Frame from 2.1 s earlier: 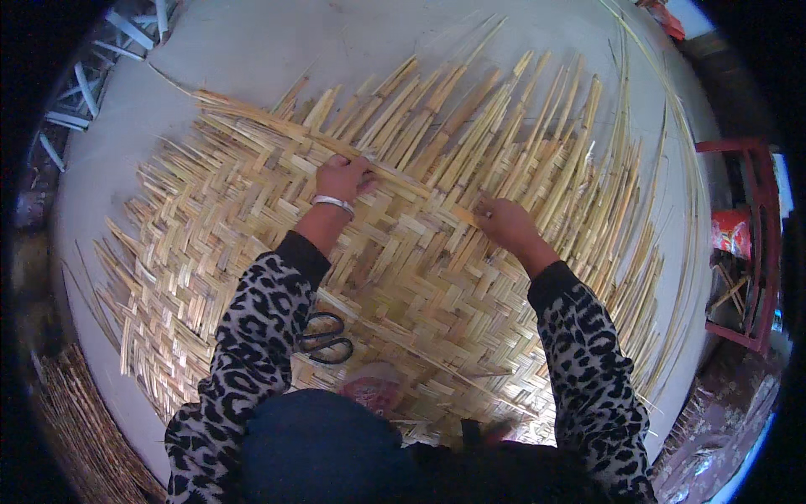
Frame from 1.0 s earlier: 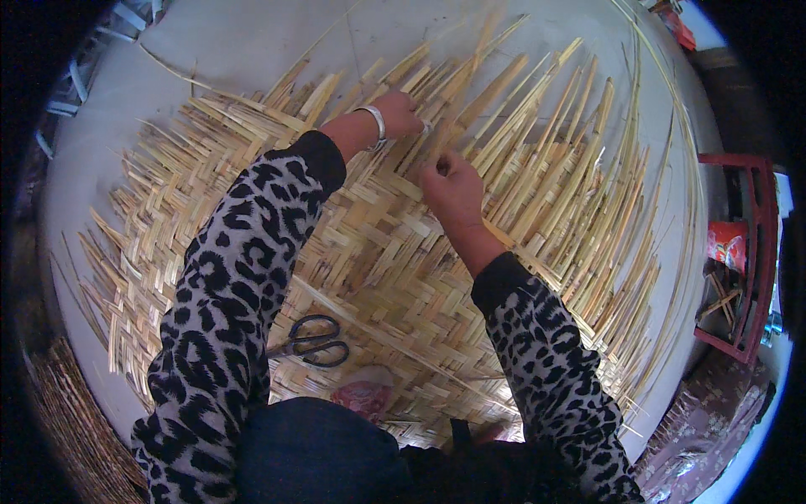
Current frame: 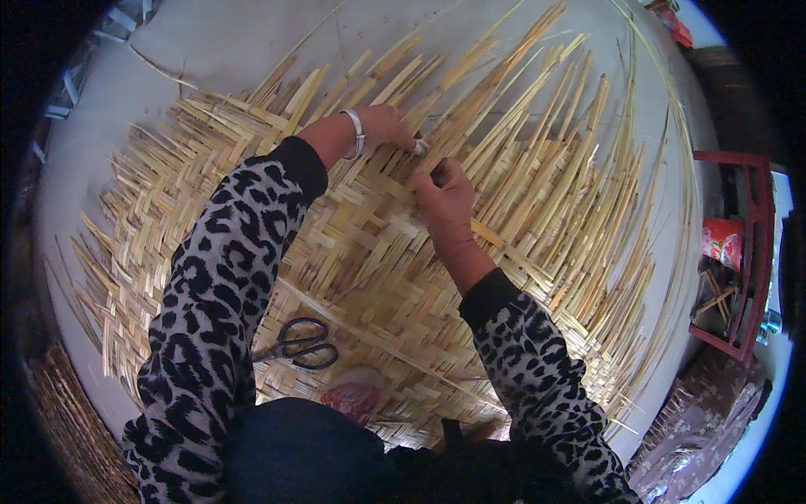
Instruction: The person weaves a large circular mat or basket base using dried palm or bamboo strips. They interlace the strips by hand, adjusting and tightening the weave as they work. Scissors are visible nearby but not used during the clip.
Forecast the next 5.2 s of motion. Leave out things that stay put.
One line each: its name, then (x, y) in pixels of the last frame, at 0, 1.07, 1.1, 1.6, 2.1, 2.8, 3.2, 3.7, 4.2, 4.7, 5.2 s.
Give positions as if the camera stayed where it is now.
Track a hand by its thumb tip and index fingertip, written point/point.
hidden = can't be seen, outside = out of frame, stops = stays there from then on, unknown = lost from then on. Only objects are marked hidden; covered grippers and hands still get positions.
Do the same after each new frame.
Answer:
tan bamboo weaving strip: (441, 145) (336, 129) (334, 133) (321, 132) (338, 113) (375, 106) (382, 106) (349, 117) (326, 127) (300, 121) (376, 169)
left hand: (412, 150)/(400, 139) (327, 107)/(332, 95) (322, 112)/(327, 99) (299, 123)/(310, 108) (322, 101)/(330, 102) (340, 118)/(333, 110) (343, 117)/(339, 103) (337, 124)/(347, 108) (306, 106)/(312, 95) (287, 125)/(273, 109) (295, 159)/(292, 143)
right hand: (417, 170)/(421, 168) (400, 179)/(406, 167) (400, 179)/(406, 167) (349, 148)/(351, 138) (343, 134)/(356, 137) (356, 131)/(369, 133) (363, 132)/(373, 138) (352, 141)/(360, 135) (351, 145)/(355, 136) (354, 170)/(347, 153) (392, 258)/(392, 231)

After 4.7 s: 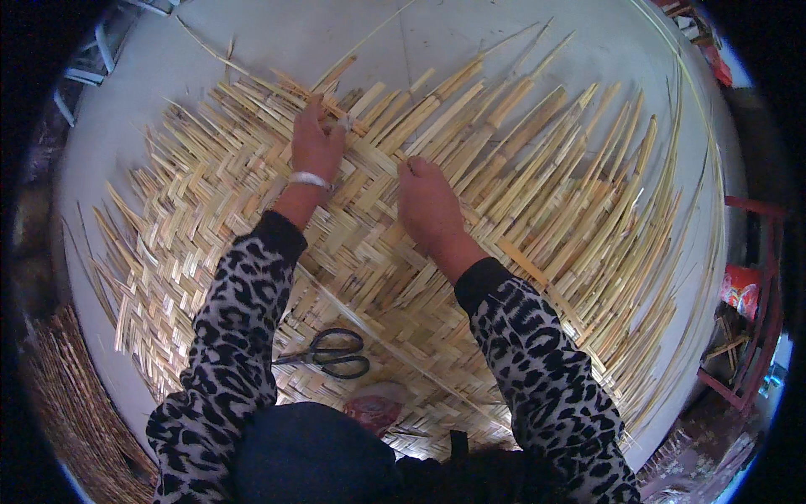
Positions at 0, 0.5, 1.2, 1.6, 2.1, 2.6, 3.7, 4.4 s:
tan bamboo weaving strip: (359, 127) (434, 191) (559, 297) (544, 233) (512, 240) stops
left hand: (343, 128)/(328, 109) (346, 164)/(345, 147) (526, 271)/(528, 257) (536, 234)/(523, 223) (533, 226)/(515, 218) (535, 230)/(518, 225) (536, 230)/(519, 224) (528, 219)/(518, 214)
right hand: (410, 186)/(404, 168) (439, 282)/(442, 254) (579, 317)/(570, 306) (589, 266)/(579, 256) (580, 257)/(579, 256) (580, 272)/(574, 265) (581, 254)/(576, 253) (601, 226)/(576, 216)

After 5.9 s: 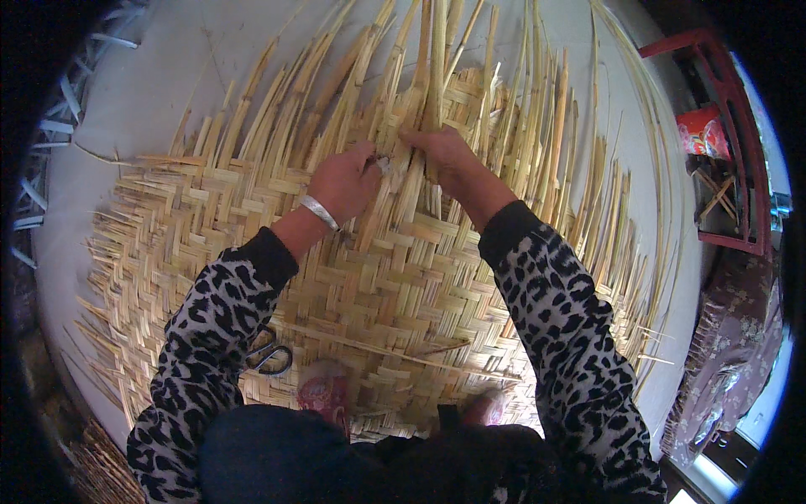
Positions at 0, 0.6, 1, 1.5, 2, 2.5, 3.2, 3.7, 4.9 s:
tan bamboo weaving strip: (378, 164) (371, 181) (370, 184) (433, 153) (453, 215) (457, 220) (485, 228) (481, 236) (341, 205)
long pale bamboo strip: (371, 349) (371, 349) (371, 349) (371, 349) (371, 349) (371, 349) (371, 349) (371, 349) (340, 303)
left hand: (375, 166)/(369, 157) (385, 152)/(389, 147) (388, 162)/(390, 164) (381, 173)/(388, 171) (374, 180)/(377, 168) (352, 211)/(364, 183) (466, 228)/(468, 214) (472, 225)/(459, 215) (302, 317)/(307, 323)
right hand: (403, 134)/(402, 135) (416, 127)/(404, 131) (474, 108)/(453, 105) (482, 133)/(466, 128) (474, 212)/(480, 200) (470, 213)/(477, 215) (491, 229)/(482, 223) (502, 194)/(506, 186) (378, 342)/(371, 327)

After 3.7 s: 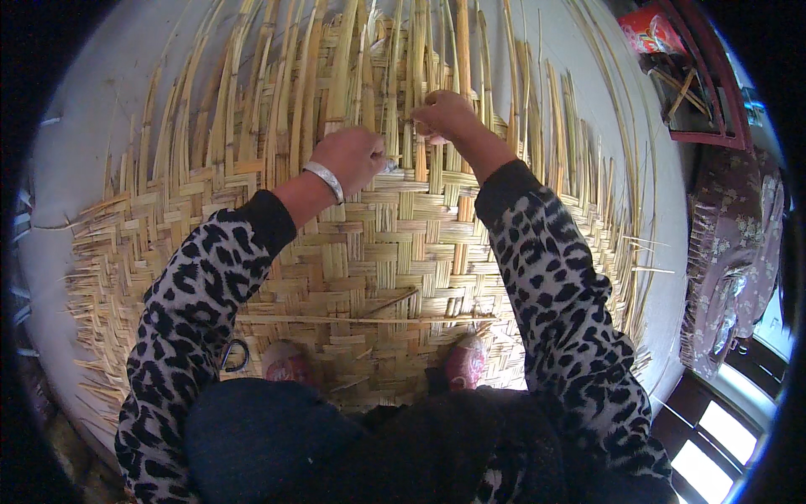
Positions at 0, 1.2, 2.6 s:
tan bamboo weaving strip: (384, 170) (221, 187) (221, 187)
long pale bamboo strip: (343, 320) (298, 280) (328, 171)
left hand: (382, 163)/(368, 157) (240, 306)/(248, 311) (195, 200)/(199, 199)
right hand: (415, 123)/(420, 114) (315, 311)/(304, 298) (520, 185)/(539, 178)

